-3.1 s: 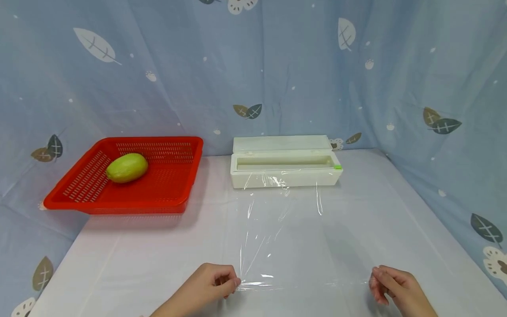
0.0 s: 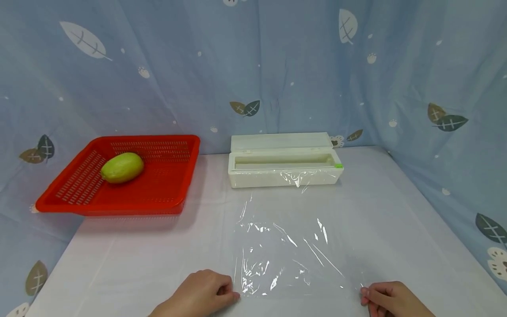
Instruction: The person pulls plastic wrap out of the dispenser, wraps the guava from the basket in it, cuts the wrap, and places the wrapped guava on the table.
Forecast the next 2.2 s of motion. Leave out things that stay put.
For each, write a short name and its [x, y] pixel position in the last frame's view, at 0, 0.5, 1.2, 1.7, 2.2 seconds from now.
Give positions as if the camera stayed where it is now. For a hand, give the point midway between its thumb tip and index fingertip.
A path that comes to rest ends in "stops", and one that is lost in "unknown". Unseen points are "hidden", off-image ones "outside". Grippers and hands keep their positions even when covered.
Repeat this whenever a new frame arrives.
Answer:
left hand: [229, 305] [222, 276] [196, 231] [150, 209] [128, 185]

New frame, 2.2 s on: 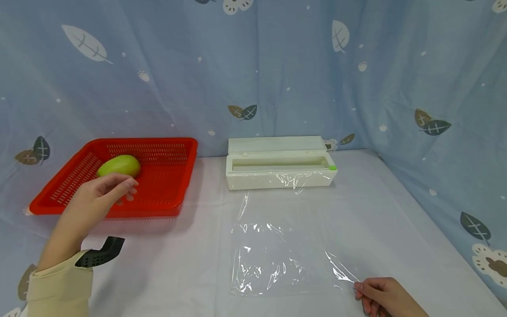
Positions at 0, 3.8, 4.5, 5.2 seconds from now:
green guava: [119, 168] [137, 179] [153, 177] [158, 156]
left hand: [129, 186] [133, 171] [152, 171] [155, 148]

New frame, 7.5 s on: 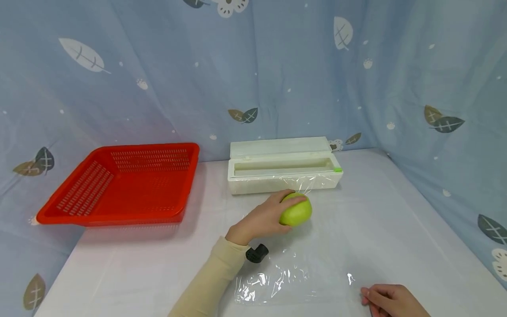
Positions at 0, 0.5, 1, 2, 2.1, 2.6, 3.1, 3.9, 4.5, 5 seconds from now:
green guava: [294, 210] [296, 218] stops
clear plastic wrap sheet: [290, 246] [290, 246] [291, 246] [291, 245] [291, 245] [290, 242] [287, 233] [289, 220] stops
left hand: [298, 215] [299, 224] [304, 222] [298, 219] [298, 219] [298, 218] [298, 218] [295, 213] [288, 205] [287, 204]
right hand: [365, 301] [365, 302] [364, 302] [364, 288] [363, 284] [344, 255] [316, 208] [293, 192] [286, 193] [283, 198]

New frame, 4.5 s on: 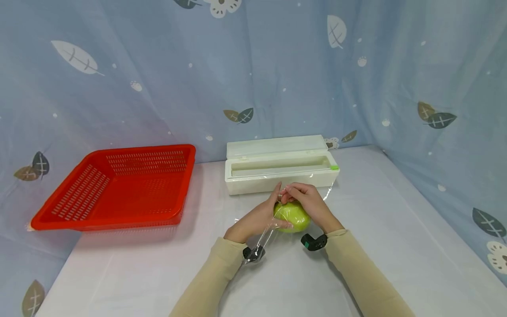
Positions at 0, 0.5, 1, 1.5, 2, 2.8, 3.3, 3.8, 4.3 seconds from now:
green guava: [292, 217] [291, 217] [291, 218] [289, 217] [289, 218] [285, 216] [282, 213] [281, 210] [280, 209]
clear plastic wrap sheet: [287, 217] [286, 217] [287, 218] [285, 217] [285, 218] [282, 217] [279, 214] [279, 210] [277, 208]
left hand: [284, 204] [284, 203] [287, 211] [288, 216] [285, 215] [280, 211] [269, 205] [268, 225] [265, 242]
right hand: [283, 192] [280, 197] [280, 195] [285, 193] [293, 193] [288, 216] [281, 215] stops

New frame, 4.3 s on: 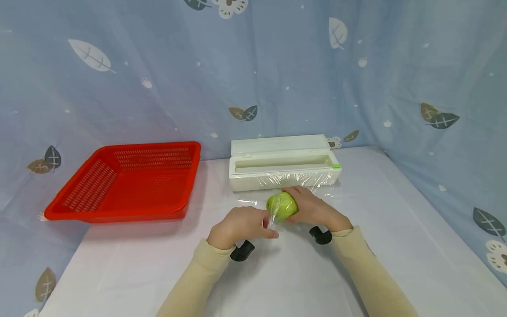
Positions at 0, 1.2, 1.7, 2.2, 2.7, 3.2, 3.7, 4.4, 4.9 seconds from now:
left hand: [268, 237] [242, 224] [242, 198] [261, 181] [269, 173] [272, 170] [276, 176] [276, 185] [284, 196]

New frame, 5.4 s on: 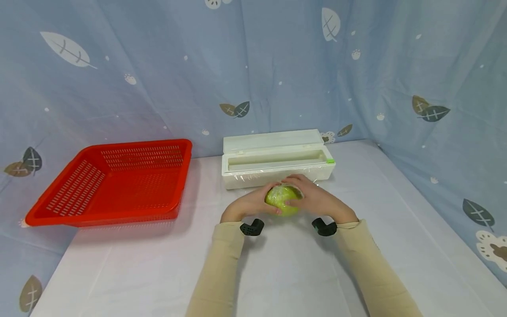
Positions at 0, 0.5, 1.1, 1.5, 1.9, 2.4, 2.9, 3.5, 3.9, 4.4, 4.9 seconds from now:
right hand: [281, 193] [278, 194] [286, 185] [294, 183] [302, 190] [303, 196] [298, 183] [278, 192] [278, 193] [277, 197] [279, 202]

